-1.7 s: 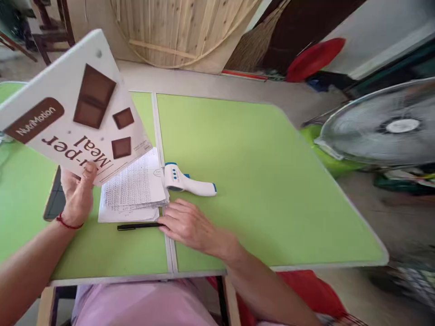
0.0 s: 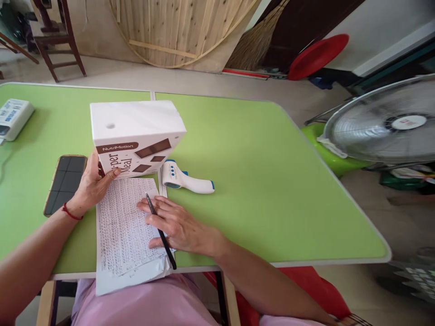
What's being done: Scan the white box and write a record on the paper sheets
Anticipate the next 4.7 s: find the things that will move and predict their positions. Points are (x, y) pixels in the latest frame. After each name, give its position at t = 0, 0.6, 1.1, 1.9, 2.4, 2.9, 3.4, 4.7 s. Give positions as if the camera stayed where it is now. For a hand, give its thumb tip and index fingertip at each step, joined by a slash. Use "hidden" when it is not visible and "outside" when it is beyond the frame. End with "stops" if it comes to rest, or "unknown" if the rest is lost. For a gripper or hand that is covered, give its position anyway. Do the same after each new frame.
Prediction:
black pen: (161, 232) (166, 225) (181, 195) (185, 196) stops
left hand: (119, 169)/(114, 160) (134, 190)/(131, 184) (151, 233)/(147, 195) (152, 235)/(150, 203) stops
right hand: (146, 252)/(145, 224) (150, 227)/(148, 216) (160, 187)/(152, 185) (159, 191)/(161, 195) (158, 190)/(159, 194) (158, 191)/(160, 196) (159, 191)/(160, 195) (160, 189)/(163, 194)

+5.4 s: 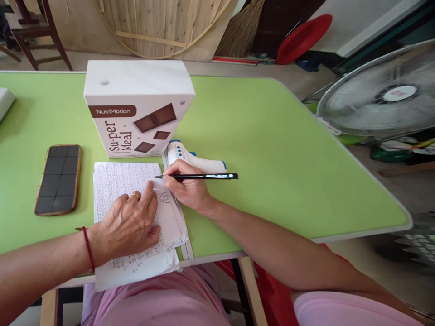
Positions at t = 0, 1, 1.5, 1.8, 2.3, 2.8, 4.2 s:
white NutriMotion box: (136, 118) (136, 118) (136, 118) (133, 123) (129, 149) (142, 161) (146, 162)
black pen: (197, 177) (200, 186) (146, 214) (136, 214) (134, 223) stops
white and blue handheld scanner: (194, 162) (194, 162) (194, 162) (194, 162) (194, 162) (185, 157) (166, 230)
right hand: (164, 177)/(168, 181) (166, 172)/(163, 171) (159, 196)/(163, 198) (151, 212)/(143, 201) (152, 224)/(149, 216) (178, 168)/(180, 162) (144, 242)/(148, 244)

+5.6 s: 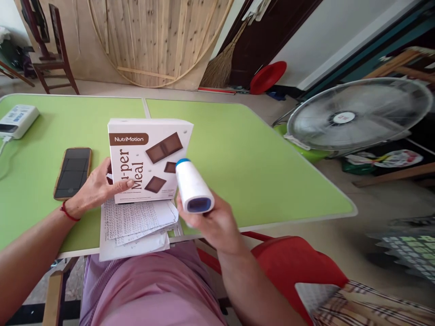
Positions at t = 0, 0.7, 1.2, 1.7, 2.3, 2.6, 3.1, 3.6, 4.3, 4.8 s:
white NutriMotion box: (148, 162) (136, 147) (132, 143) stops
black pen: (138, 201) (138, 201) (138, 201) (138, 201) (207, 177) (196, 172) (184, 176) (180, 176) stops
white and blue handheld scanner: (193, 192) (178, 177) (177, 174) (179, 165) stops
left hand: (134, 183)/(127, 165) (123, 168)/(114, 150) (122, 164)/(116, 149) (115, 162)/(101, 143) (151, 204)/(148, 192) (159, 220)/(151, 196) stops
right hand: (176, 211)/(178, 199) (177, 183)/(172, 170) (177, 180)/(172, 168) (169, 187)/(163, 181) (177, 181)/(179, 179) (166, 176)/(166, 173) (161, 176)/(164, 180) stops

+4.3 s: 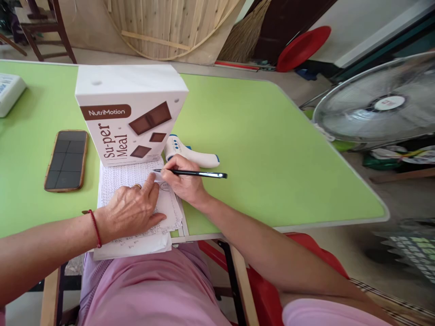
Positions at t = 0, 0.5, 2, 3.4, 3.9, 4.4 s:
black pen: (190, 173) (191, 173) (193, 172) (196, 173) (164, 199) (139, 195)
left hand: (159, 213)/(152, 187) (160, 214)/(153, 186) (158, 213)/(153, 186) (159, 213)/(152, 187) (116, 140)/(81, 120) (127, 150)/(111, 120)
right hand: (163, 168)/(167, 173) (164, 169)/(168, 174) (167, 168)/(170, 172) (169, 167)/(171, 172) (170, 175)/(162, 176) (153, 196)/(149, 190)

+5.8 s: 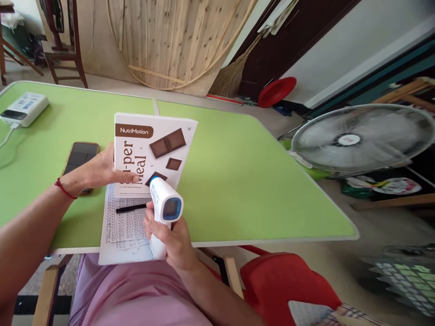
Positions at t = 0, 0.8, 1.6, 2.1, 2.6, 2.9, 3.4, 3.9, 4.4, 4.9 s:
white NutriMotion box: (152, 156) (153, 156) (153, 155) (152, 155) (151, 155) (147, 146) (138, 139) stops
black pen: (137, 207) (137, 207) (137, 207) (137, 207) (137, 207) (137, 207) (137, 207) (137, 207) (148, 197) (203, 185)
white and blue handheld scanner: (164, 208) (163, 207) (162, 207) (162, 206) (163, 206) (204, 196) (180, 172) (180, 171) (186, 170) (186, 170)
left hand: (143, 181)/(143, 163) (143, 181)/(144, 160) (143, 181)/(145, 160) (143, 180)/(144, 161) (143, 178)/(143, 159) (139, 170)/(137, 153) (136, 162)/(134, 137) (131, 153)/(117, 129) (143, 173)/(147, 169) (149, 197)/(153, 189)
right hand: (148, 222)/(146, 209) (142, 217)/(145, 217) (141, 218)/(145, 219) (141, 217)/(147, 222) (143, 215)/(143, 210) (173, 211)/(175, 207) (179, 181)/(176, 164) (178, 180)/(173, 168) (165, 197)/(167, 199) (171, 185)/(171, 182)

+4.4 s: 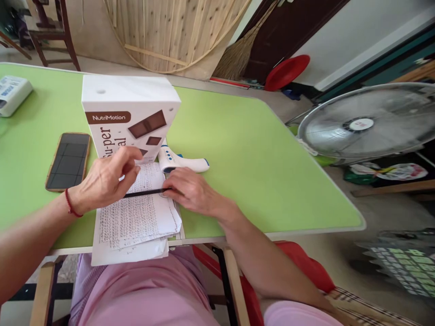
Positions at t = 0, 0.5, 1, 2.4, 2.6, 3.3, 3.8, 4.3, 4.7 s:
black pen: (143, 193) (203, 179) (194, 179) (192, 181) (192, 181) (194, 180) stops
left hand: (136, 167)/(140, 162) (145, 192)/(149, 183) (145, 196)/(148, 186) stops
right hand: (161, 191)/(164, 193) (168, 179)/(168, 176) (166, 178)/(170, 184) (166, 179)/(170, 185) (166, 179)/(170, 185) stops

